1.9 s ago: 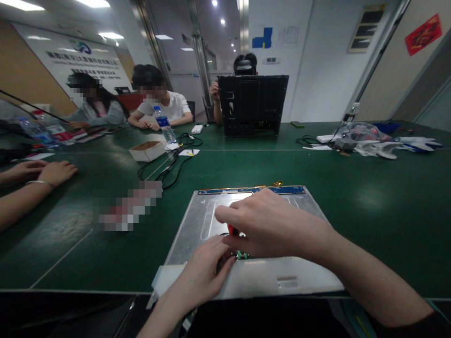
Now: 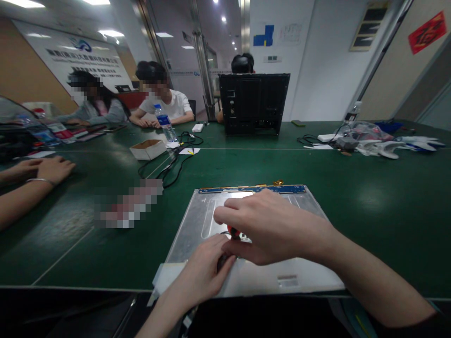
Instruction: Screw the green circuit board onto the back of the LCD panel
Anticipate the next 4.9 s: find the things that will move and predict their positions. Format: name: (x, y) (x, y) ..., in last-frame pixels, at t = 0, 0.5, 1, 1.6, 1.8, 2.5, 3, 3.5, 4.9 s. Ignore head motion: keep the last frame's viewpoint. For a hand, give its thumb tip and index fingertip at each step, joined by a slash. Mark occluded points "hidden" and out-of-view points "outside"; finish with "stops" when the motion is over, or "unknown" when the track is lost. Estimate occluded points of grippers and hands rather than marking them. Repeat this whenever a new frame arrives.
orange and black screwdriver: (233, 232) (233, 229) (234, 229) (234, 231) (234, 231) (234, 231) (232, 230) (235, 228) (302, 194)
left hand: (231, 255)/(233, 262) (230, 256)/(230, 265) (230, 256)/(232, 262) (230, 256)/(234, 260) (231, 256)/(236, 259) (229, 255)/(232, 262) (230, 256)/(230, 264) (229, 255)/(231, 262) (237, 210)/(237, 209)
right hand: (228, 242)/(228, 230) (223, 241)/(228, 226) (229, 238)/(229, 230) (233, 236)/(229, 232) (232, 237)/(228, 229) (231, 238)/(229, 229) (224, 241)/(229, 227) (225, 241)/(229, 227) (307, 192)/(308, 188)

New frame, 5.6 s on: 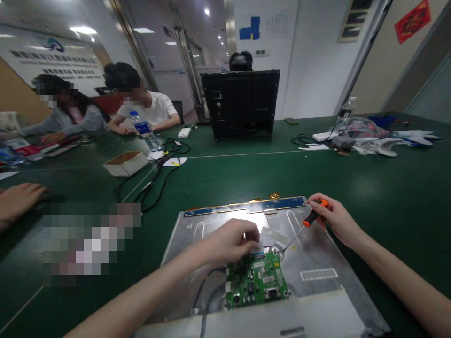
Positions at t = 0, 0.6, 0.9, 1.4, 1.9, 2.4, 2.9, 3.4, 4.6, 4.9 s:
orange and black screwdriver: (309, 220) (309, 224) (306, 225) (309, 227) (311, 229) (310, 227) (305, 203) (308, 215) (305, 219) (306, 219)
left hand: (252, 245)/(256, 248) (268, 255)/(274, 258) (272, 253)/(277, 257) (270, 249)/(277, 253) (277, 252)/(282, 254) (275, 251)/(277, 255) (278, 256)/(278, 258) (278, 254)/(280, 255) (274, 253)/(276, 255) (275, 255)/(276, 254)
right hand: (307, 203)/(307, 206) (302, 212)/(302, 212) (302, 209)/(305, 212) (308, 211)/(312, 217) (309, 213)/(315, 220) (307, 211)/(313, 217) (305, 185)/(310, 190) (307, 197)/(312, 202) (305, 201)/(309, 204) (306, 202)/(309, 202)

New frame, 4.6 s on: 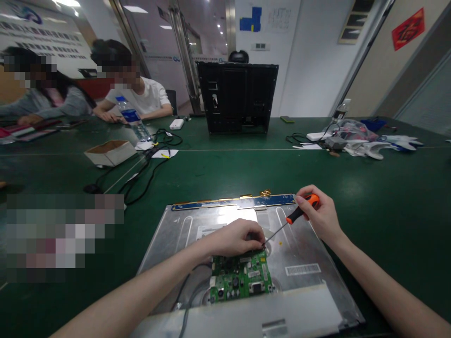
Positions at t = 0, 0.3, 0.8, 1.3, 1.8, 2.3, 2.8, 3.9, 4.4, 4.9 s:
orange and black screwdriver: (294, 216) (294, 216) (293, 213) (286, 220) (281, 223) (285, 226) (287, 225) (283, 229) stops
right hand: (295, 198)/(299, 201) (296, 199)/(299, 199) (292, 208)/(294, 202) (286, 222)/(287, 198) (283, 231)/(284, 204) (285, 234)/(288, 206) (287, 232)/(290, 204) (282, 239)/(284, 208) (274, 236)/(279, 203) (274, 234)/(280, 209)

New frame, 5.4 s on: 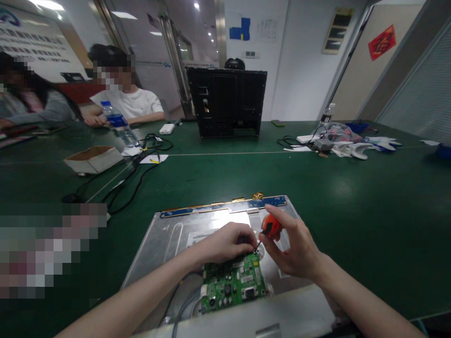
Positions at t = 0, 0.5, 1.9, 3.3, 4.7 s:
right hand: (266, 236)/(266, 209) (265, 236)/(268, 208) (263, 240)/(267, 214) (264, 240)/(266, 216) (264, 241)/(265, 218)

